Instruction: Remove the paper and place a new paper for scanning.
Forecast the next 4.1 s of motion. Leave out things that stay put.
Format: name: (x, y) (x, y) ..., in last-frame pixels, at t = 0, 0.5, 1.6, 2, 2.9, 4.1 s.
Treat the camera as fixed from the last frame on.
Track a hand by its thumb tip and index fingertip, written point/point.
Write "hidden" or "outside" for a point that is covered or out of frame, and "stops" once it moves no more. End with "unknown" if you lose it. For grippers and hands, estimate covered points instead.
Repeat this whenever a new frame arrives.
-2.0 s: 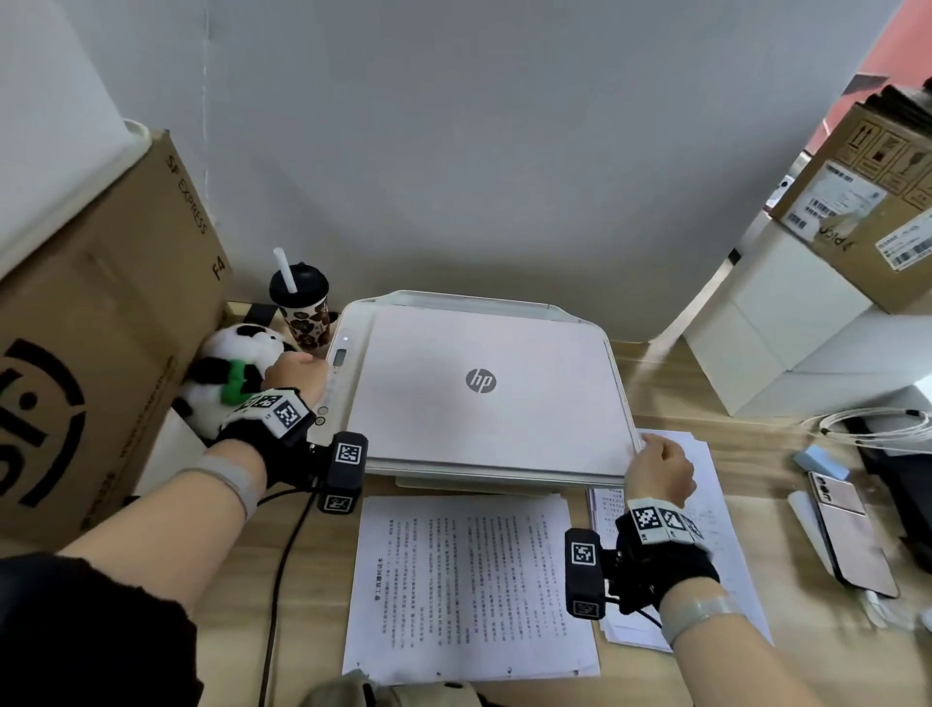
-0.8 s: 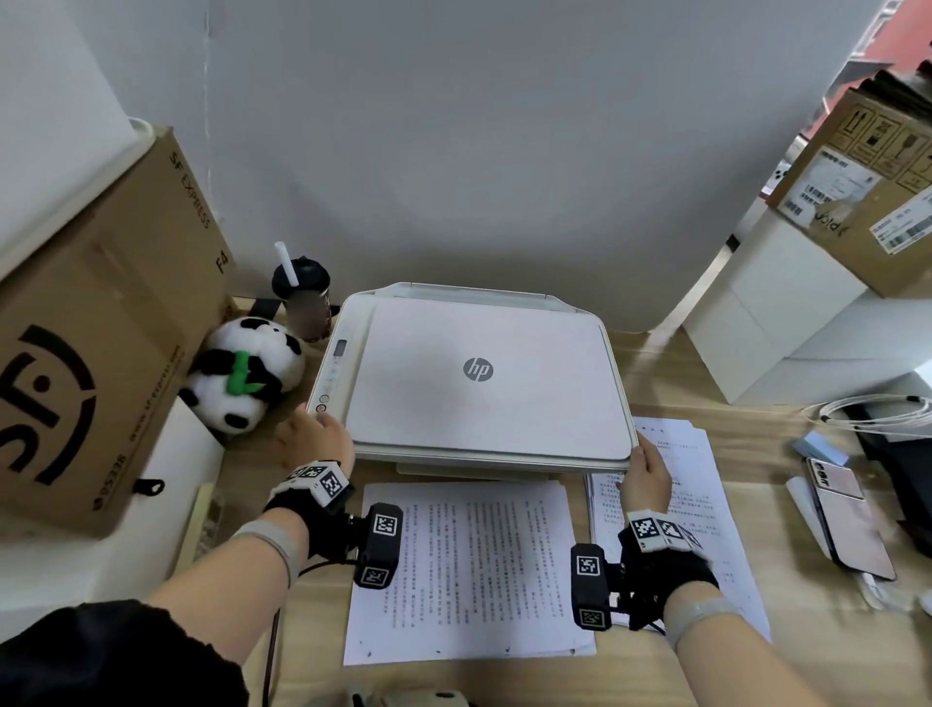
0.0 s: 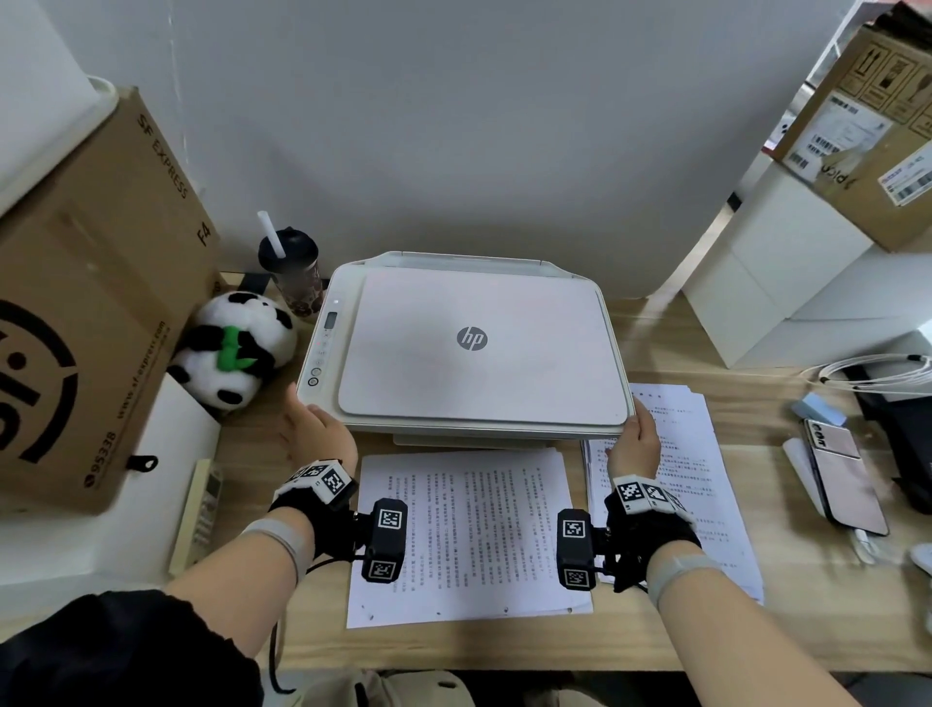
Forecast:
white HP scanner lid: (478, 346) (478, 346) (478, 346) (478, 346) (478, 346) (494, 184)
left hand: (305, 407)/(288, 383) (306, 407)/(288, 383) (305, 408)/(287, 384) (305, 408)/(287, 384) (305, 371)/(286, 343) (347, 127)/(370, 132)
right hand: (632, 418)/(628, 396) (633, 419)/(629, 397) (637, 418)/(632, 399) (637, 419)/(632, 399) (636, 419)/(631, 404) (553, 349)/(577, 336)

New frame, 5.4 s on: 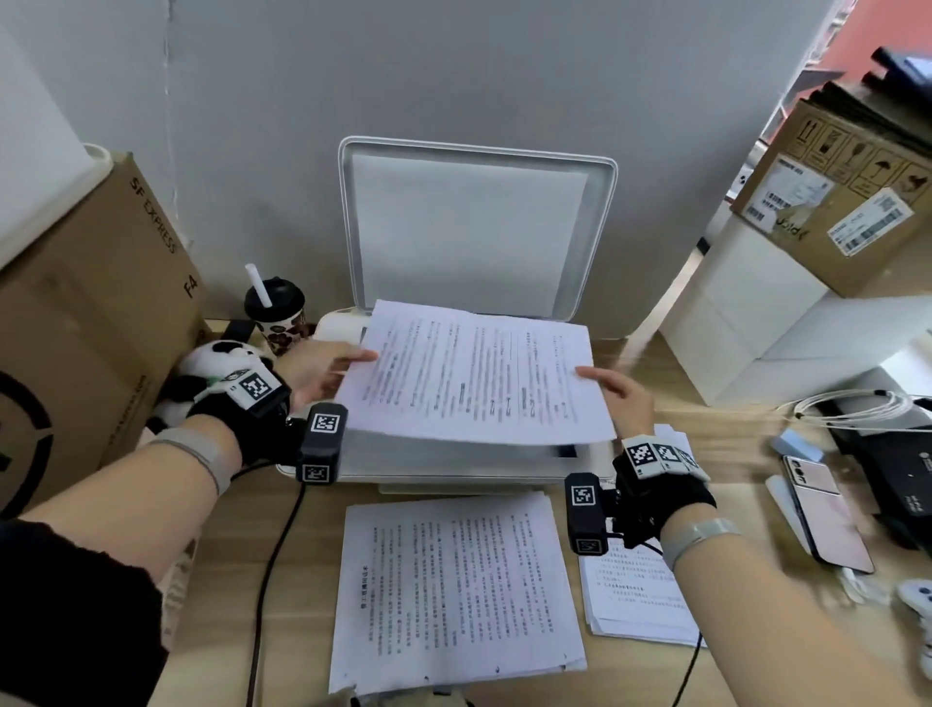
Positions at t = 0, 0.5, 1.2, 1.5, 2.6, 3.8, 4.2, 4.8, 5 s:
printed text sheet: (473, 375) (474, 430) (678, 465) (658, 523) (666, 493) stops
hole-punched text sheet: (456, 589) (456, 589) (456, 589) (456, 589) (461, 588) (504, 573) (506, 364) (455, 395) (454, 394)
left hand: (364, 357)/(375, 366) (378, 405)/(367, 404) (479, 497)/(481, 527) (455, 530)/(452, 549) (355, 560)/(362, 564) (391, 536)/(382, 543) (378, 317)/(389, 320) (358, 405)/(361, 397) (364, 404)/(359, 394)
right hand: (584, 389)/(575, 375) (575, 445)/(576, 444) (679, 566)/(675, 566) (664, 608)/(665, 613) (544, 558)/(563, 566) (614, 515)/(626, 529) (651, 369)/(635, 358) (559, 424)/(548, 412) (554, 420)/(547, 415)

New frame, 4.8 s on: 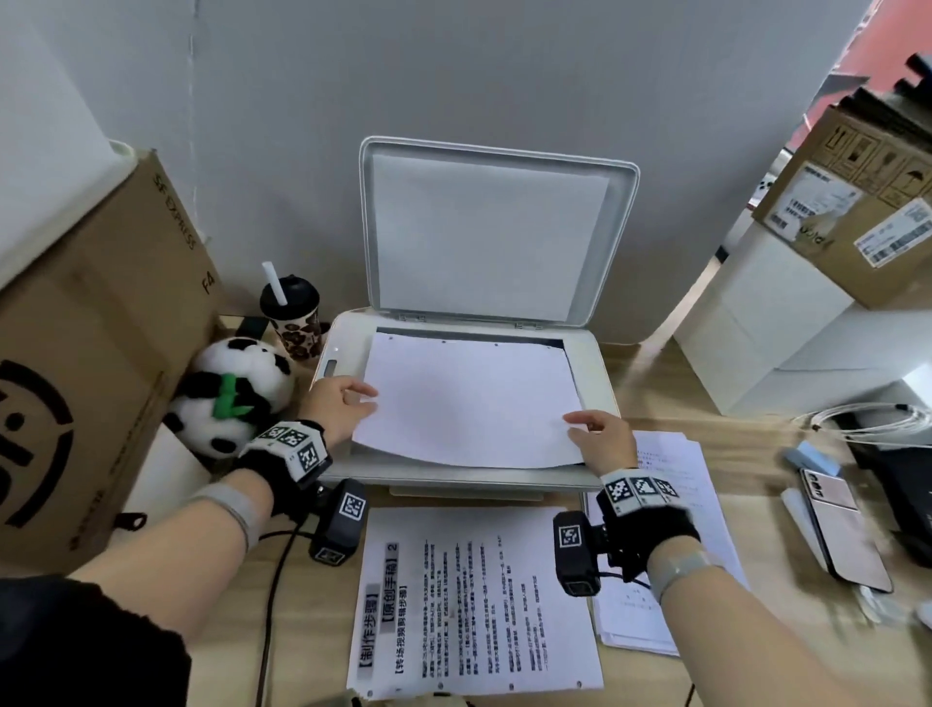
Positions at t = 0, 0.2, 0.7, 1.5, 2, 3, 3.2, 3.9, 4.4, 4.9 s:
white HP scanner lid: (492, 236) (492, 236) (492, 236) (492, 236) (492, 236) (491, 253) (486, 315) (476, 396) stops
left hand: (372, 407)/(374, 399) (377, 405)/(373, 395) (402, 412)/(397, 387) (401, 408)/(397, 386) (402, 404)/(399, 386) (335, 237)/(354, 240) (314, 277)/(341, 295) (323, 387)/(323, 407) (317, 390)/(316, 423) (314, 451)/(288, 439)
right hand: (573, 431)/(562, 419) (568, 427)/(561, 421) (550, 420)/(558, 400) (548, 417)/(556, 394) (553, 415)/(562, 389) (636, 382)/(635, 367) (657, 368)/(635, 363) (634, 435)/(629, 434) (636, 444)/(626, 436) (633, 471)/(624, 454)

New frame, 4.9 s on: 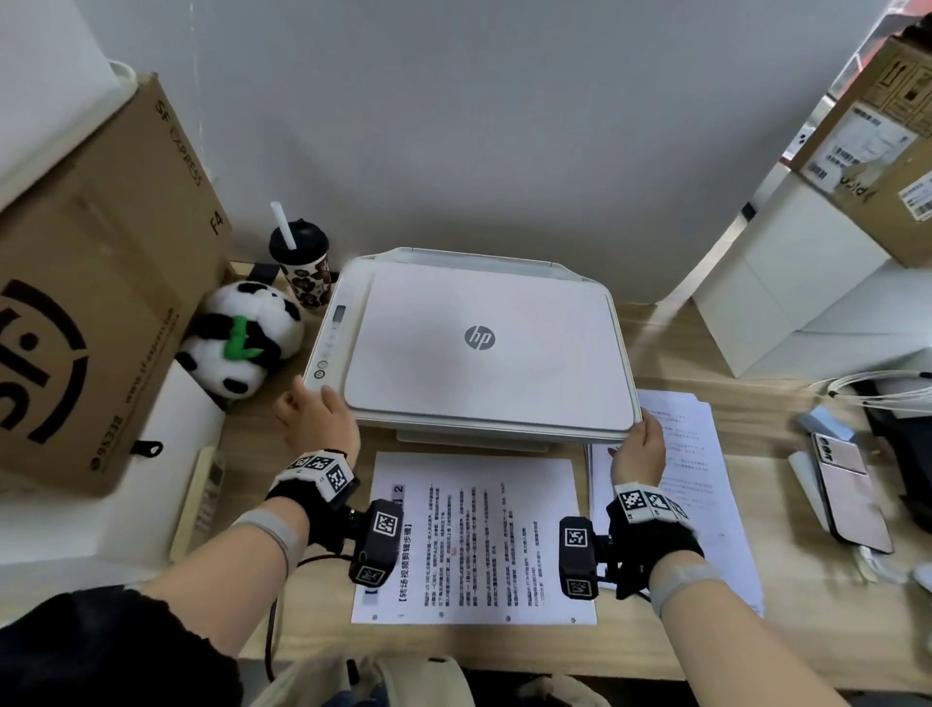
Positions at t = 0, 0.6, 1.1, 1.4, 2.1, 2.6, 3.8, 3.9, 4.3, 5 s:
white HP scanner lid: (485, 346) (485, 346) (485, 346) (485, 346) (485, 346) (485, 346) (487, 343) (488, 329) (507, 221) (507, 160)
left hand: (323, 391)/(298, 380) (320, 406)/(289, 385) (320, 406)/(290, 385) (319, 405)/(289, 385) (318, 406)/(289, 385) (320, 405)/(290, 385) (347, 358)/(340, 372) (344, 322)/(348, 328) (334, 183)/(356, 181) (373, 200)/(375, 185)
right hand: (640, 425)/(632, 408) (638, 427)/(634, 408) (638, 427)/(634, 407) (639, 427)/(634, 408) (637, 425)/(633, 408) (637, 426)/(633, 407) (638, 428)/(637, 405) (650, 420)/(652, 398) (630, 377)/(614, 361) (548, 359)/(566, 352)

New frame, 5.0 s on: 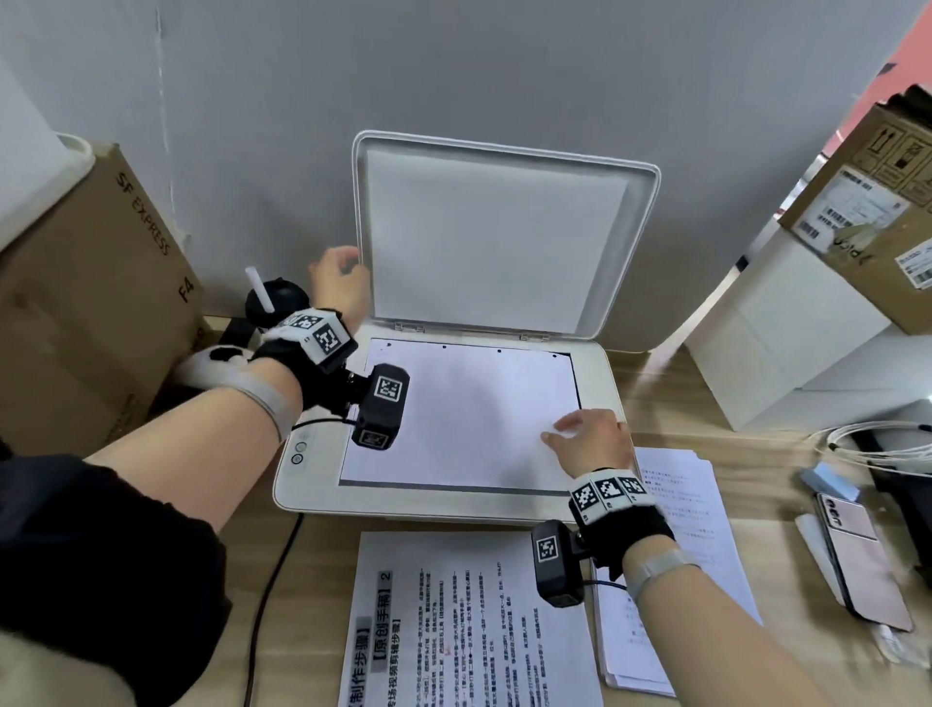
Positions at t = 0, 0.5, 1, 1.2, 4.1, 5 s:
hole-punched text sheet: (466, 414) (469, 414) (504, 391) (520, 373) (696, 546) (696, 546)
sheet with bold highlighted headings: (469, 627) (469, 627) (469, 627) (469, 627) (460, 631) (536, 563)
left hand: (356, 271)/(359, 252) (339, 365)/(347, 350) (389, 389)/(383, 379) (373, 361)/(392, 365) (338, 598)/(352, 602) (421, 528)/(408, 541)
right hand: (545, 431)/(563, 421) (559, 421)/(576, 413) (619, 412)/(608, 400) (628, 395)/(631, 406) (562, 594)/(566, 596) (660, 522)/(661, 538)

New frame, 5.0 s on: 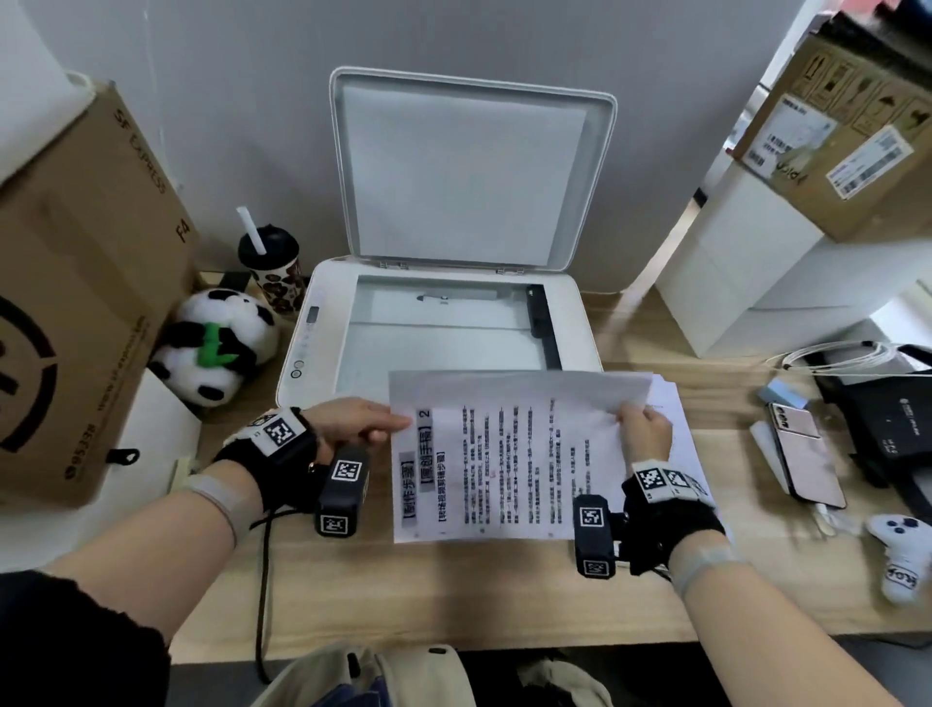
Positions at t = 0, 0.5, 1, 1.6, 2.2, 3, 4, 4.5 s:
white HP scanner lid: (467, 172) (467, 172) (467, 172) (467, 172) (467, 172) (467, 172) (461, 298) (461, 341)
sheet with bold highlighted headings: (513, 455) (490, 272) (450, 342) (451, 341) (451, 336) (453, 354) (453, 354) hidden
left hand: (409, 422)/(398, 430) (302, 203)/(360, 240) (359, 355)/(360, 348) (398, 365)/(386, 332) (398, 361)/(386, 328) (368, 209)/(334, 182) (292, 269)/(320, 286) (303, 333)/(304, 349)
right hand: (619, 414)/(619, 423) (650, 261)/(617, 265) (537, 367)/(537, 357) (514, 368)/(532, 339) (514, 360)/(533, 331) (596, 341)/(589, 326) (629, 311)/(615, 320) (597, 373)/(603, 375)

